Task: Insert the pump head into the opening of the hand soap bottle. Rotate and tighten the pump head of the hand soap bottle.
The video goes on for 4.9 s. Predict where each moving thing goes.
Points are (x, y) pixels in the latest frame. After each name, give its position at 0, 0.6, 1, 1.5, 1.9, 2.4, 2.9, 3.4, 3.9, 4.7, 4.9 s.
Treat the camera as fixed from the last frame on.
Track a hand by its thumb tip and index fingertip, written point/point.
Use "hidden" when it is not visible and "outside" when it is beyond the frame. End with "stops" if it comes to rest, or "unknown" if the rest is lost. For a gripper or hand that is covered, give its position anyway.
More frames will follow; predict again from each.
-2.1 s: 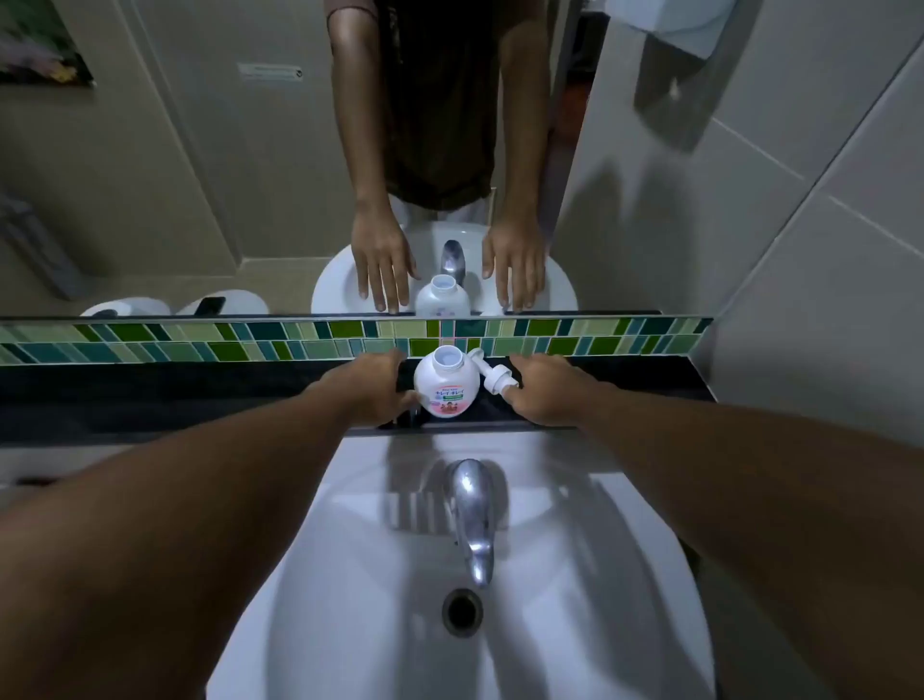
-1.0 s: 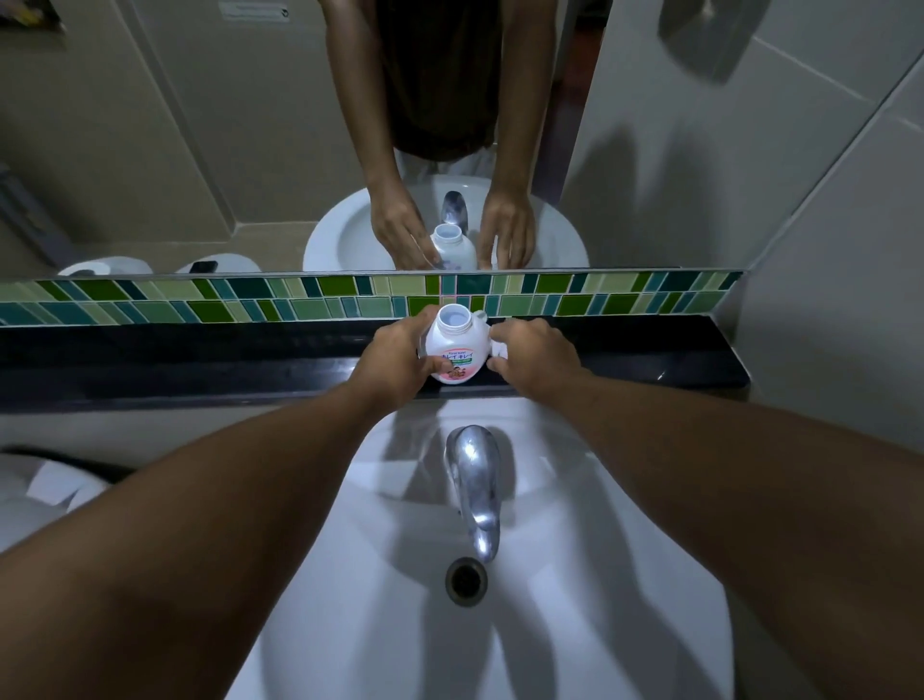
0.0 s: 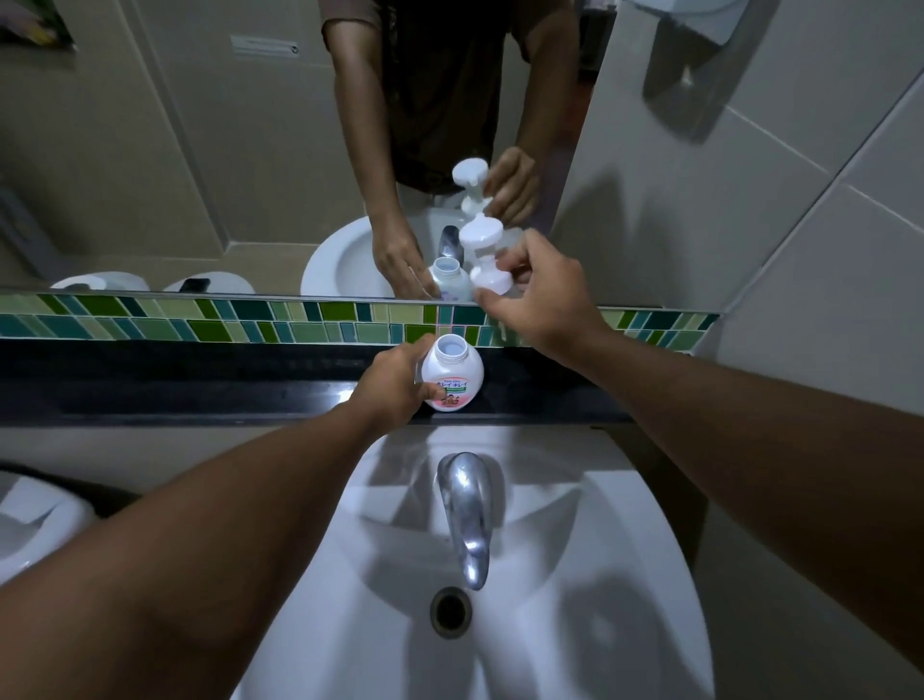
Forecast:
white soap pump head: (487, 260) (462, 293) (456, 312) (454, 331) stops
right hand: (477, 296)/(507, 274) (447, 330)/(479, 318) (445, 347)/(477, 336) (421, 363)/(475, 343) (459, 360)/(466, 318) (425, 355)/(470, 350) (445, 364)/(455, 316) (428, 355)/(455, 333) (449, 370)/(465, 301) (433, 361)/(465, 297) (454, 361)/(445, 334)

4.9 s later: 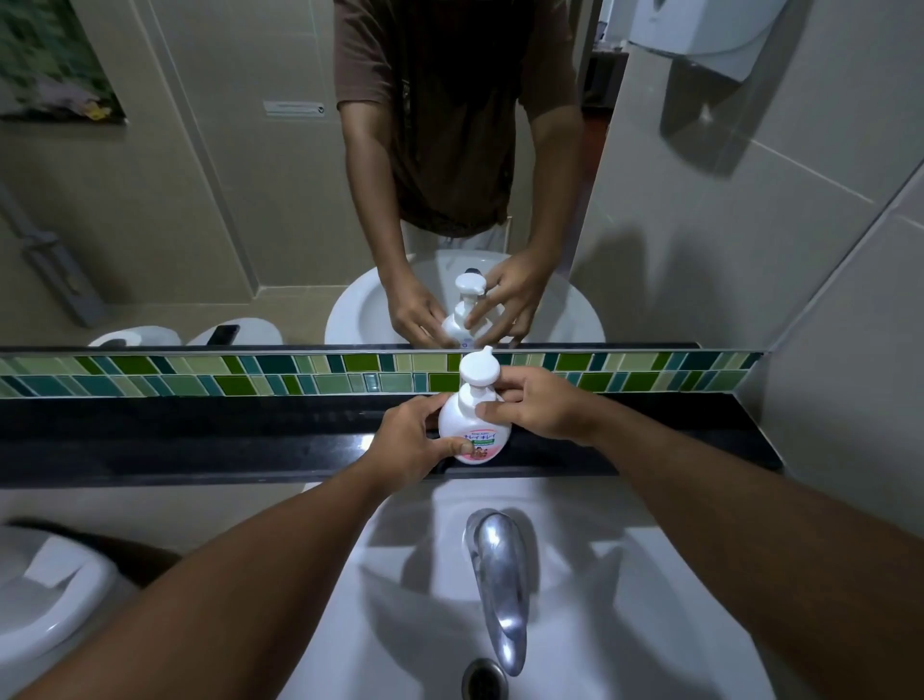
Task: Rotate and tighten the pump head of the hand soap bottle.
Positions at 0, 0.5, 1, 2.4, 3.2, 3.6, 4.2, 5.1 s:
right hand: (480, 413)/(470, 384) (449, 414)/(499, 356) (467, 407)/(473, 383) (459, 412)/(470, 374) (453, 403)/(475, 346) (460, 383)/(474, 347) (466, 382)/(475, 346) (474, 432)/(498, 375)

